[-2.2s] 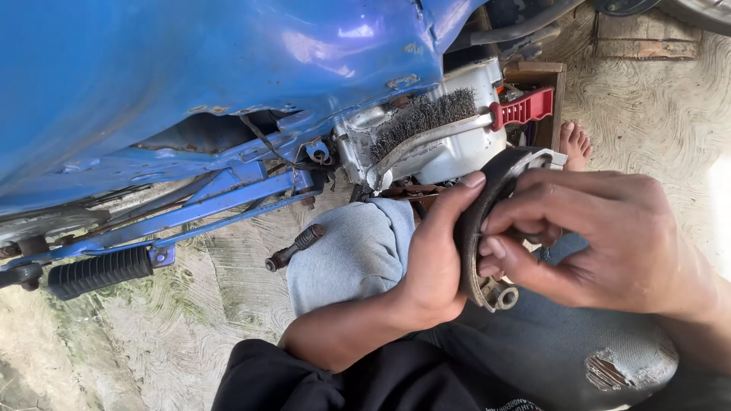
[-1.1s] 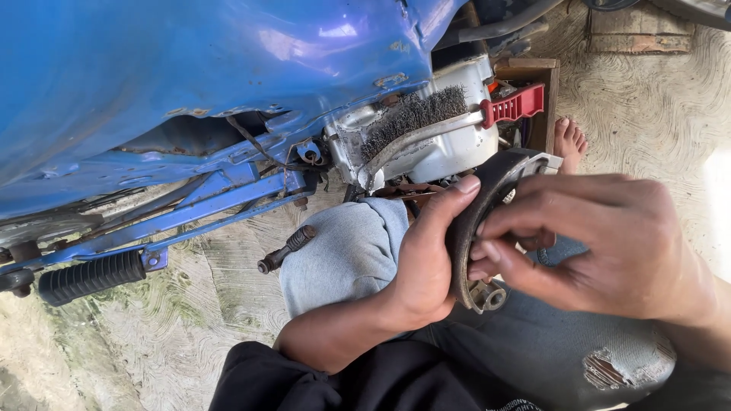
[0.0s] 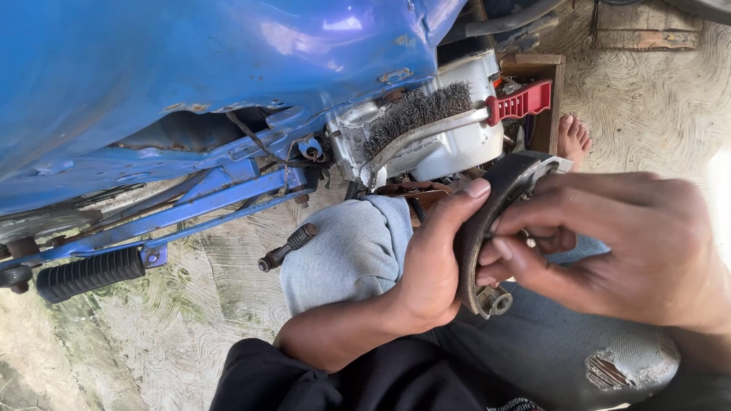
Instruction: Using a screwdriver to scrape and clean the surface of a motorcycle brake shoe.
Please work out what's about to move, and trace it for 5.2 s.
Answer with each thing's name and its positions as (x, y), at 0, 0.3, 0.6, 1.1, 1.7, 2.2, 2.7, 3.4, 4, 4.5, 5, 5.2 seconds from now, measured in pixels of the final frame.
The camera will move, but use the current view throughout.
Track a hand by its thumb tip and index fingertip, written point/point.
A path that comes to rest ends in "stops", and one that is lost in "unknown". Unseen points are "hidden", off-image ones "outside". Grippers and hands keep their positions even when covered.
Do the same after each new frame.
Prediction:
curved metal brake shoe: (477, 223) (480, 222) (483, 221) (480, 220) (477, 216) (477, 216) (466, 209) (480, 223) (477, 220) (459, 220) (421, 235) (414, 235)
small thin metal scraping tool: (512, 237) (502, 255) (503, 259) (502, 277) (501, 281) (499, 277) (497, 273) (502, 267) hidden hidden hidden hidden
left hand: (472, 190)/(494, 231) (472, 191)/(499, 213) (474, 192)/(507, 225) (475, 187)/(492, 243) (469, 182)/(491, 238) (471, 183)/(490, 241) (448, 181)/(476, 245) (471, 192)/(505, 222) (466, 190)/(501, 225) (449, 186)/(475, 235) (406, 205)/(452, 225) (400, 210)/(455, 220)
right hand: (511, 239)/(516, 222) (499, 262)/(502, 246) (503, 258)/(504, 248) (505, 271)/(498, 260) (496, 279)/(492, 265) (498, 295)/(490, 276) (491, 276)/(497, 259) (499, 262)/(501, 255) (500, 247)/(504, 232) (495, 234)/(497, 216) (469, 258)/(471, 242) (467, 265)/(469, 254)

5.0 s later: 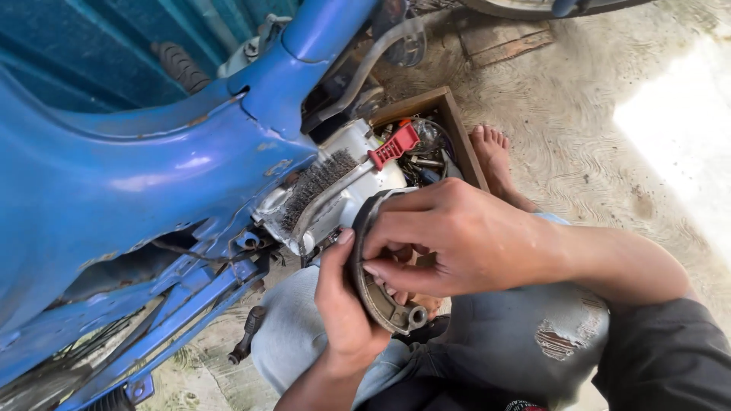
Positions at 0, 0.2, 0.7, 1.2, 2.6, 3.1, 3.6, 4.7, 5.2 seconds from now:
curved metal brake shoe: (359, 257) (355, 258) (378, 249) (402, 237) (408, 240) (409, 242) (407, 242) stops
left hand: (343, 234)/(382, 244) (340, 238)/(386, 239) (366, 222)/(407, 240) (394, 209)/(431, 238) (394, 215)/(431, 231) (397, 217)/(435, 234) (396, 214)/(422, 257) (392, 213)/(429, 237) (390, 213)/(428, 238)
right hand: (382, 269)/(378, 255) (379, 275)/(376, 266) (406, 270)/(397, 254) (424, 247)/(420, 231) (426, 268)/(428, 256) (430, 269)/(429, 262) (428, 286)/(429, 273) (428, 305)/(426, 294) (428, 306)/(421, 291)

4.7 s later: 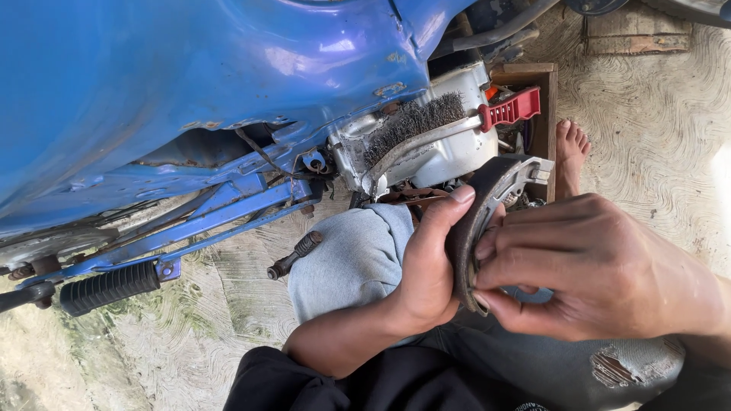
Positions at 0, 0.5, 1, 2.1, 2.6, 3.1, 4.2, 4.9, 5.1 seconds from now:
small thin metal scraping tool: hidden hidden hidden (498, 274) hidden hidden (500, 252) (505, 252) (505, 243)
left hand: (460, 191)/(499, 223) (457, 190)/(498, 223) (457, 188)/(492, 231) (453, 188)/(494, 229) (465, 200)/(513, 234) (463, 203)/(509, 229) (460, 205)/(493, 236) (463, 206)/(492, 232) (459, 201)/(488, 227)
right hand: (491, 296)/(494, 284) (490, 297)/(489, 280) (489, 301)/(486, 282) (487, 290)/(483, 274) (490, 273)/(496, 256) (492, 261)/(496, 249) (488, 258)/(502, 249) (494, 256)/(505, 244) (499, 249)/(504, 233)

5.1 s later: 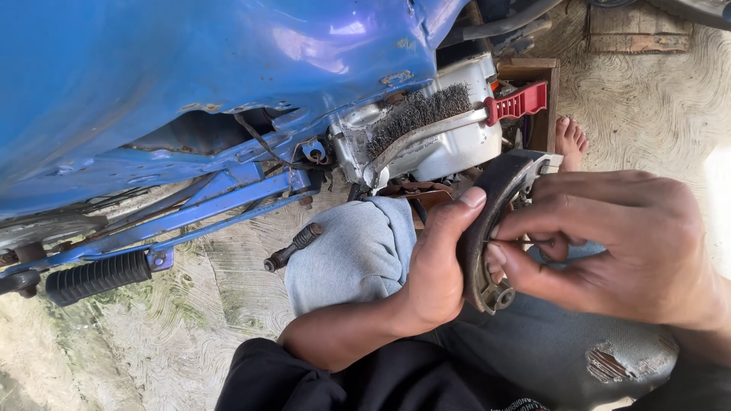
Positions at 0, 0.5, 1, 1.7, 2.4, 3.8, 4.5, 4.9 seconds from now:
small thin metal scraping tool: (512, 241) (505, 253) (508, 265) (516, 232) hidden hidden (504, 258) (504, 276)
left hand: (465, 197)/(493, 225) (467, 199)/(499, 223) (466, 199)/(501, 222) (471, 200)/(495, 234) (472, 201)/(513, 232) (469, 199)/(498, 224) (466, 199)/(495, 226) (471, 199)/(499, 241)
right hand: (505, 247)/(512, 231) (501, 258)/(506, 244) (498, 266)/(499, 255) (500, 233)/(515, 223) (507, 220)/(526, 209) (501, 257)/(510, 245) (497, 265)/(499, 252) (497, 275)/(499, 261)

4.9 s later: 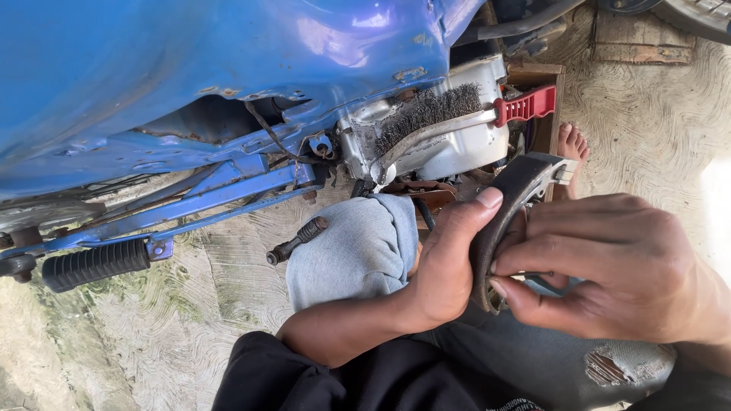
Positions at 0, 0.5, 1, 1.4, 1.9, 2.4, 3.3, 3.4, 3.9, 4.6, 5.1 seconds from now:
left hand: (483, 198)/(510, 241) (493, 200)/(502, 262) (492, 201)/(500, 257) (489, 199)/(501, 255) (490, 201)/(499, 257) (483, 200)/(511, 237) (483, 202)/(516, 245) (480, 201)/(513, 248) (481, 201)/(514, 246) (476, 198)/(501, 254) (476, 196)/(500, 248)
right hand: (506, 275)/(510, 261) (639, 370)/(655, 363) (648, 404)/(708, 401) (650, 391)/(708, 395) (640, 365)/(626, 374) (525, 255)/(541, 243) (501, 286)/(510, 275) (499, 288)/(505, 275) (498, 290)/(502, 280) (498, 291)/(501, 280) (502, 301)/(500, 283)

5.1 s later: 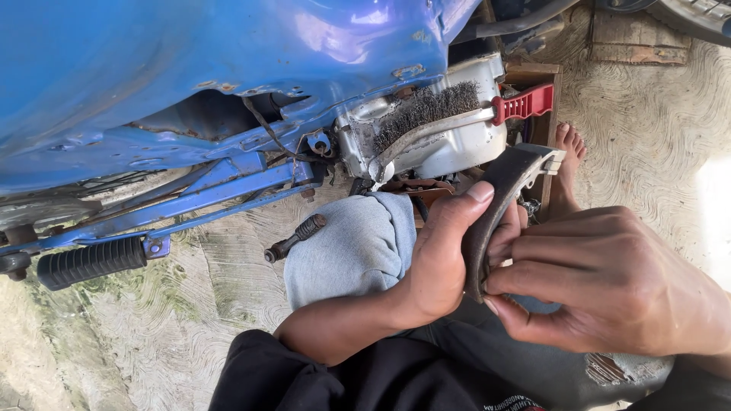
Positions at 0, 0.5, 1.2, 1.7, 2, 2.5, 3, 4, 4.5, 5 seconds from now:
curved metal brake shoe: (484, 215) (481, 214) (484, 213) (479, 212) stops
left hand: (477, 191)/(501, 244) (473, 189)/(498, 242) (474, 191)/(498, 241) (470, 191)/(495, 242) (469, 189)/(494, 241) (468, 189)/(489, 241) (465, 188)/(488, 246) (462, 182)/(483, 237) (462, 181)/(481, 237) (466, 186)/(492, 240)

